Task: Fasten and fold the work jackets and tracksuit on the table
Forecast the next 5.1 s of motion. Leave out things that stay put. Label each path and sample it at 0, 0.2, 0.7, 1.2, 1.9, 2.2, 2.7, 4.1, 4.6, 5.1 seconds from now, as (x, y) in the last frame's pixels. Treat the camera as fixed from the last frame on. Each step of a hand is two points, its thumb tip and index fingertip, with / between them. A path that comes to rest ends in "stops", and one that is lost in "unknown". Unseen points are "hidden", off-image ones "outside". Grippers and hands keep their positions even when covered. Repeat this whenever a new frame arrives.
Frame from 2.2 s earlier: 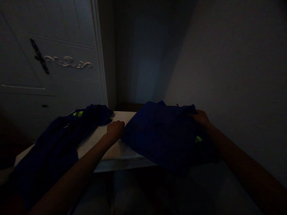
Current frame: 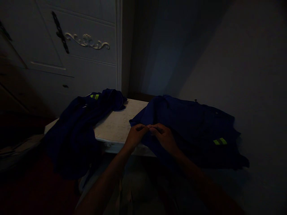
blue work jacket with reflective stripes: (182, 130) (181, 130) (180, 131) (180, 130) (180, 129) (179, 130) (180, 131) (179, 131) (175, 131) (180, 133)
left hand: (151, 126)/(149, 131) (148, 126)/(148, 130) (148, 130)/(146, 130) (146, 128)/(143, 131) (149, 127)/(147, 127) (147, 125)/(145, 128) (146, 127)/(141, 126) (149, 128)/(141, 127) (130, 126)/(124, 125) (146, 126)/(144, 120)
right hand: (150, 129)/(147, 128) (149, 129)/(150, 125) (149, 129)/(150, 124) (149, 130)/(149, 124) (153, 128)/(150, 123) (149, 127)/(149, 123) (149, 129)/(145, 124) (151, 126)/(150, 123) (181, 125)/(180, 122) (175, 129)/(168, 121)

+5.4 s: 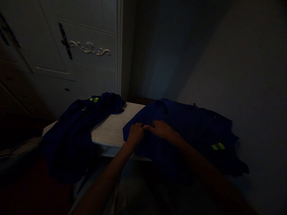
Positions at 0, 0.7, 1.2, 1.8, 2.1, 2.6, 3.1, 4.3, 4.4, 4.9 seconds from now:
blue work jacket with reflective stripes: (177, 136) (173, 135) (174, 137) (172, 145) (170, 147) stops
left hand: (144, 129)/(146, 130) (149, 123)/(149, 128) (143, 134)/(143, 133) (157, 141)/(156, 140) (154, 140)/(155, 144) (156, 135)/(155, 140) (155, 134)/(154, 139) (153, 137)/(158, 137) (153, 137)/(159, 139) (143, 132)/(142, 134)
right hand: (145, 126)/(154, 131) (166, 135)/(163, 132) (171, 139)/(173, 140) (163, 142)/(162, 136) (158, 143)/(158, 137) (157, 138)/(158, 143) (158, 141)/(162, 146) (160, 137)/(158, 134) (159, 137)/(157, 134) (181, 139)/(180, 139)

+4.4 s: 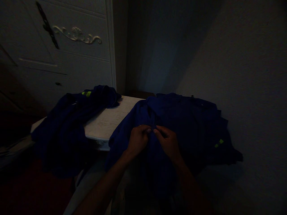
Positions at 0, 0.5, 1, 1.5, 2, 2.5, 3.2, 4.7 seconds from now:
blue work jacket with reflective stripes: (166, 137) (165, 139) (165, 142) (165, 139) (161, 142) (162, 134) (160, 138) (153, 139)
left hand: (148, 131)/(154, 132) (138, 125)/(137, 128) (158, 132)/(155, 130) (153, 124)/(153, 108) (143, 98)/(145, 99) (118, 96)/(119, 92) (143, 137)/(144, 135) (141, 123)/(145, 121)
right hand: (155, 130)/(153, 127) (177, 131)/(176, 131) (161, 126)/(157, 121) (163, 117)/(158, 109) (186, 123)/(181, 121) (247, 126)/(238, 116) (144, 142)/(154, 139) (145, 123)/(143, 121)

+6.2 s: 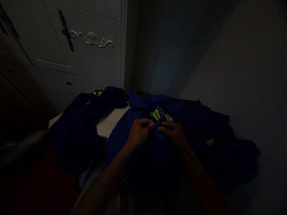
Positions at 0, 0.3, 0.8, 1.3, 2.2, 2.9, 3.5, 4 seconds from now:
left hand: (153, 124)/(155, 126) (152, 123)/(156, 125) (137, 120)/(136, 120) (159, 133)/(152, 128) (165, 129)/(161, 135) (162, 127)/(162, 134) (163, 131)/(166, 132) (163, 130)/(165, 133)
right hand: (157, 128)/(156, 125) (155, 125)/(154, 122) (173, 126)/(172, 124) (178, 132)/(172, 130) (162, 129)/(159, 128) (162, 128)/(161, 129) (164, 128)/(162, 131) (166, 130)/(164, 131)

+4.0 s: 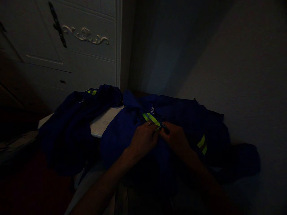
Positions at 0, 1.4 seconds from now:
right hand: (161, 129)/(159, 130) (162, 127)/(156, 122)

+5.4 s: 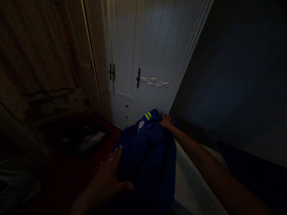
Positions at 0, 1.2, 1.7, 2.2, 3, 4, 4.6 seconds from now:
blue work jacket with reflective stripes: (146, 158) (138, 163) (156, 179) outside stops
blue work garment: (256, 176) (256, 176) (256, 176) (256, 176) hidden outside (225, 211)
left hand: (129, 187)/(121, 150) (134, 148)/(134, 145) unknown
right hand: (159, 121)/(165, 114) (144, 169)/(146, 158) outside/(132, 187) outside unknown

